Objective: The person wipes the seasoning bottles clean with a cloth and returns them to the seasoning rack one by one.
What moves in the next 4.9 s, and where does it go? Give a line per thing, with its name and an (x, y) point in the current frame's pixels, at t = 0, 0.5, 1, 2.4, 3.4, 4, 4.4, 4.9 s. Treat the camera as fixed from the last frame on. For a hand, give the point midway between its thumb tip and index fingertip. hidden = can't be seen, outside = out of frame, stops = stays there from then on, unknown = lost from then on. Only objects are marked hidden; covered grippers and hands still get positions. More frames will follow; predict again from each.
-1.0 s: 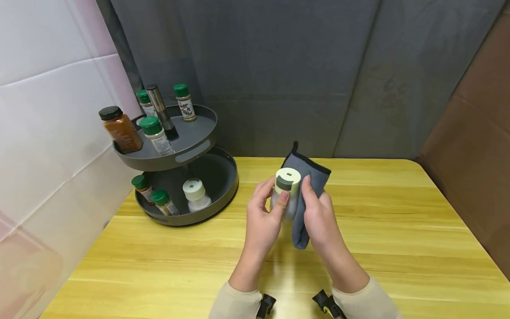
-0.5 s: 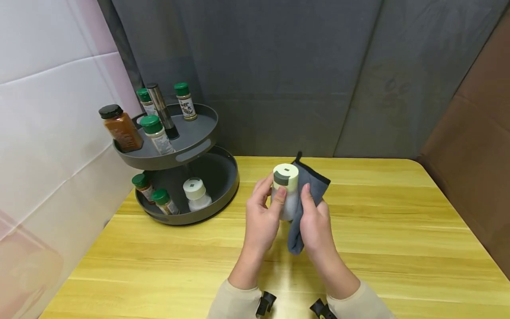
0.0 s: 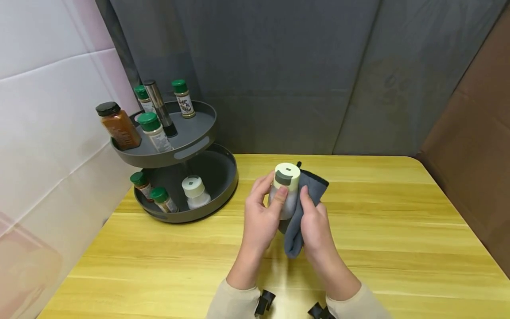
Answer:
folded gray cloth: (307, 197) (303, 200) (306, 189) (302, 196) (309, 181) (306, 183) (309, 178) (306, 181)
right hand: (284, 186) (281, 189) (283, 187) (280, 188) (285, 181) (282, 182) (288, 174) (285, 177)

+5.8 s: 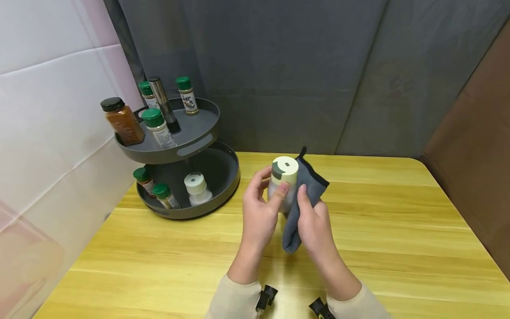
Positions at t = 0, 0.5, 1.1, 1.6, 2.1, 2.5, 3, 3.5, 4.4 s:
folded gray cloth: (305, 191) (301, 186) (299, 191) (301, 188) (300, 186) (304, 196) (303, 195) (304, 198) (308, 180)

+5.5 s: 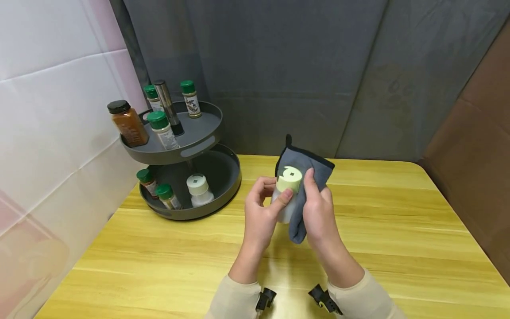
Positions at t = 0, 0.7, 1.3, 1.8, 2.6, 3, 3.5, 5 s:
white seasoning bottle with pale yellow cap: (287, 191) (288, 189) (287, 190) (272, 186) stops
folded gray cloth: (305, 180) (307, 179) (307, 180) (304, 200) (311, 204) (308, 212) (306, 212) (305, 210)
left hand: (276, 185) (276, 183) (276, 183) (265, 176) (271, 174) (271, 176) (269, 178) (265, 175)
right hand: (286, 176) (287, 175) (289, 176) (292, 188) (303, 177) (298, 183) (298, 184) (294, 181)

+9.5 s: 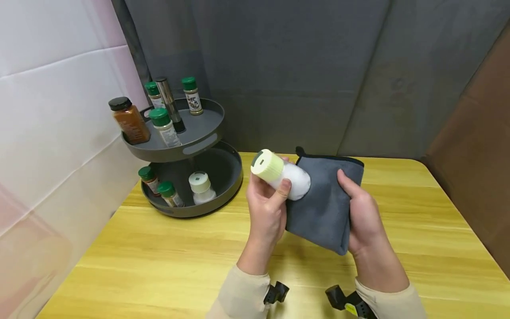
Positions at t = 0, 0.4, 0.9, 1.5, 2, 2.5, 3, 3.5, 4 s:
white seasoning bottle with pale yellow cap: (281, 175) (281, 175) (282, 176) (279, 184) (250, 169) (227, 156) stops
folded gray cloth: (323, 201) (319, 212) (322, 206) (332, 214) (341, 214) (337, 220) (334, 221) (331, 219) (314, 231)
left hand: (274, 165) (275, 165) (277, 167) (271, 176) (246, 165) (220, 151) (216, 157) (233, 151) (239, 158)
right hand: (314, 172) (309, 180) (314, 179) (333, 184) (349, 184) (340, 191) (337, 192) (331, 190) (308, 201)

